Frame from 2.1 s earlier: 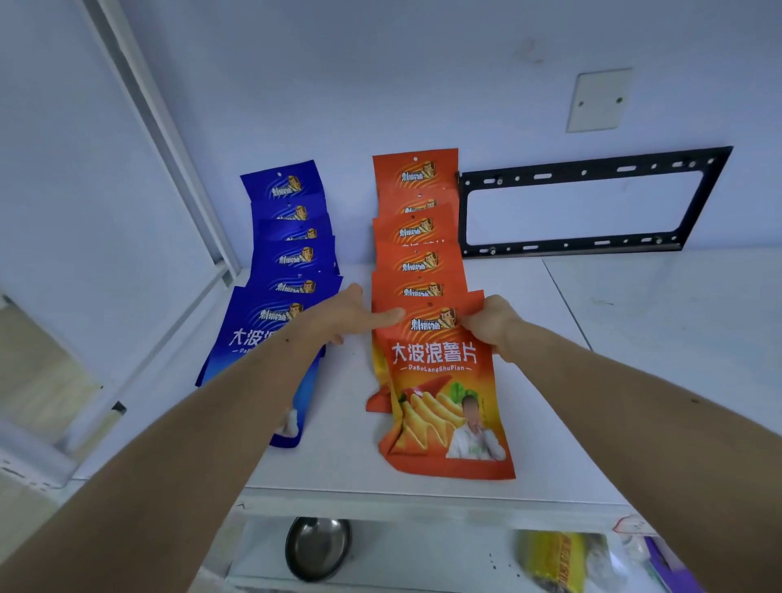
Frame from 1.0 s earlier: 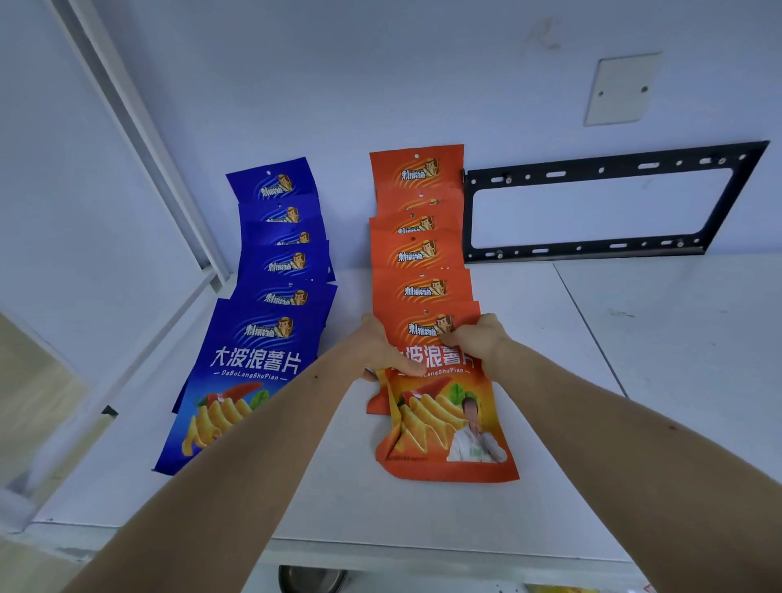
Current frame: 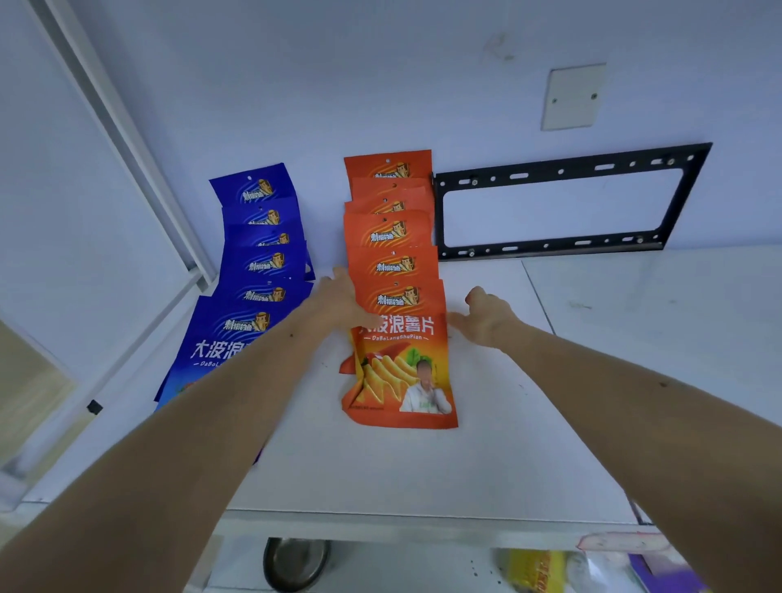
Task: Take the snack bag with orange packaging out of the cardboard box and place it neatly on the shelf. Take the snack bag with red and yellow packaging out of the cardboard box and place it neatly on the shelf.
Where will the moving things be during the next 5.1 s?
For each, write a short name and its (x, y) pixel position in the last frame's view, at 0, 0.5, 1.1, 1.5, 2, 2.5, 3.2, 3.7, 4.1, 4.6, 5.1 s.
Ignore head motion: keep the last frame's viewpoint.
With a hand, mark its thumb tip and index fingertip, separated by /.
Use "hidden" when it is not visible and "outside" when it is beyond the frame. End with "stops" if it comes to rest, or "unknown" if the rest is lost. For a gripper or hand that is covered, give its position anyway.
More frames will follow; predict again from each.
left hand: (384, 321)/(345, 275) (512, 336)/(478, 280) outside/(744, 428) outside unknown
right hand: (445, 309)/(469, 301) (606, 345)/(605, 321) outside outside unknown

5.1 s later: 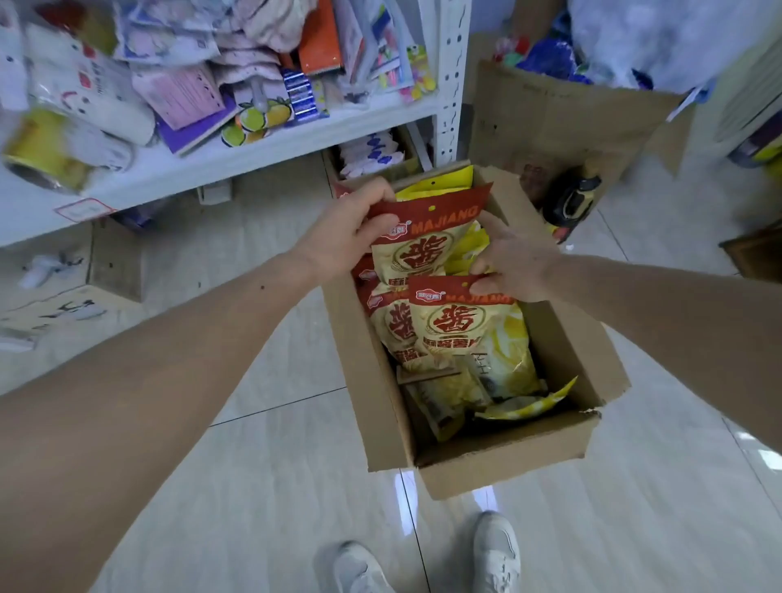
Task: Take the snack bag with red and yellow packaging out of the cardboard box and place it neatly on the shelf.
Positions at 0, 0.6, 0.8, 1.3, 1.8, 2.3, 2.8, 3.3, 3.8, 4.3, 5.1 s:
red and yellow Majiang chip bag: (424, 246) outside hidden hidden hidden hidden hidden hidden outside outside outside
red and yellow Majiang chip bag: (456, 320) (431, 88) outside hidden hidden hidden hidden hidden outside outside outside
right hand: (468, 288)/(463, 286) outside outside unknown

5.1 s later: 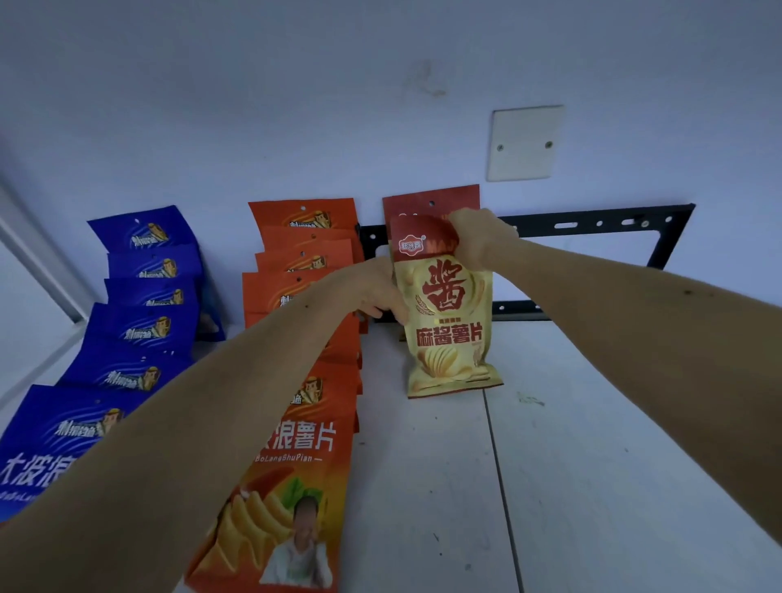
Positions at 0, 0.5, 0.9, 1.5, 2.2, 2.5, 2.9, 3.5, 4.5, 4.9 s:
left hand: (408, 321)/(412, 301) (431, 336)/(404, 301) (429, 326)/(394, 285) (420, 310)/(384, 269) (495, 375)/(473, 356) (608, 470)/(578, 407) outside unknown
right hand: (461, 241)/(445, 232) (469, 269)/(491, 237) (456, 306)/(477, 286) (468, 310)/(486, 281) (573, 396)/(593, 354) (732, 507)/(741, 449) outside unknown

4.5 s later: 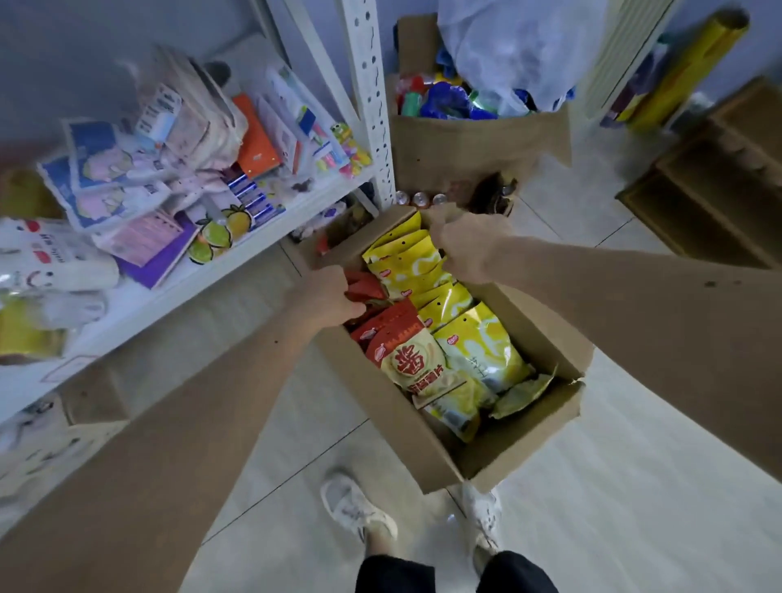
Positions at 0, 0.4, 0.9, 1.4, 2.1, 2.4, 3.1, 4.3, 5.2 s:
red and yellow Majiang chip bag: (385, 320) (385, 320) (386, 319) (390, 313) (220, 63) hidden hidden hidden outside
red and yellow Majiang chip bag: (412, 357) (412, 357) (410, 361) (414, 348) (337, 255) (163, 117) hidden hidden outside
left hand: (365, 304)/(342, 300) (372, 346)/(358, 330) (372, 340)/(360, 323) (367, 325)/(363, 323) (79, 117)/(150, 124) unknown
right hand: (452, 254)/(438, 230) (433, 326)/(435, 303) (409, 343)/(422, 325) (422, 323)/(423, 313) (382, 156)/(360, 135) outside unknown

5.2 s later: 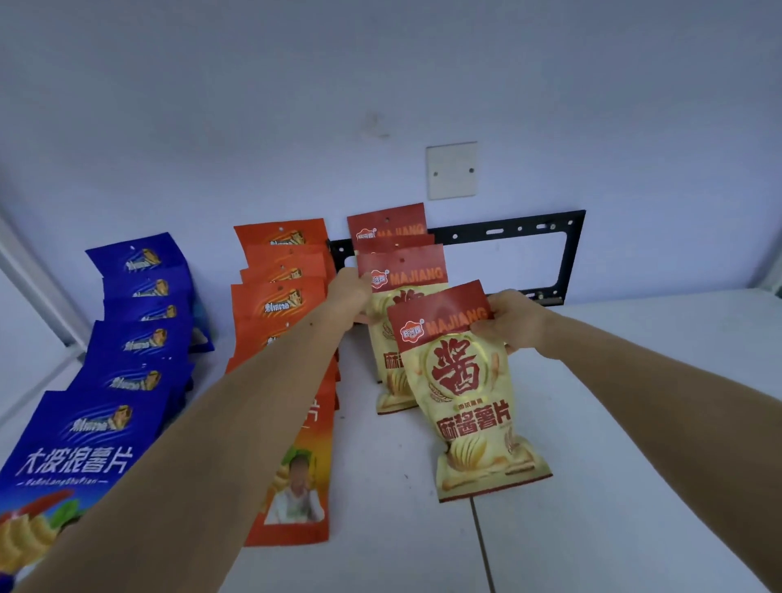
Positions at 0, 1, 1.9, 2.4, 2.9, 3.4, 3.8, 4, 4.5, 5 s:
red and yellow Majiang chip bag: (397, 312) (400, 286) stops
red and yellow Majiang chip bag: (463, 389) (425, 382) (417, 380) (416, 369) stops
left hand: (366, 276)/(372, 284) (410, 357)/(387, 338) (401, 343)/(357, 310) (395, 327)/(362, 296) (452, 355)/(420, 314) (573, 493)/(528, 422) outside/(770, 590) outside outside outside
right hand: (475, 326)/(465, 329) (425, 336)/(430, 337) (416, 361)/(440, 383) (449, 332)/(476, 356) (543, 371)/(542, 367) (709, 517)/(707, 480) outside outside outside outside

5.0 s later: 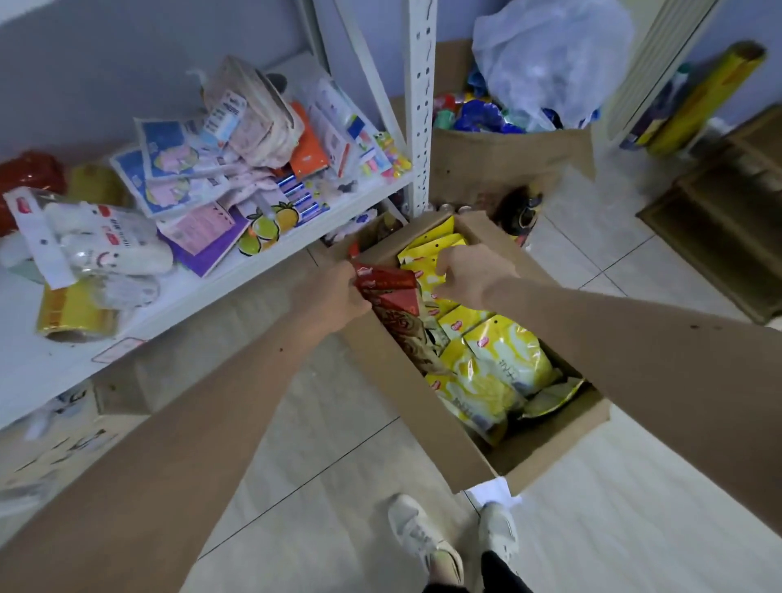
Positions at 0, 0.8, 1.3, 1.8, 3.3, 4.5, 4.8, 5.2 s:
red and yellow Majiang chip bag: (396, 300) (396, 300) (407, 308) (415, 318) outside hidden outside outside
red and yellow Majiang chip bag: (409, 335) (413, 344) (431, 342) (435, 341) outside hidden outside outside
left hand: (372, 302)/(357, 284) (381, 312)/(368, 292) (390, 306)/(390, 291) (406, 304)/(401, 304) outside unknown
right hand: (435, 283)/(442, 272) (412, 333)/(419, 334) (442, 338)/(453, 342) (445, 334)/(446, 329) outside unknown

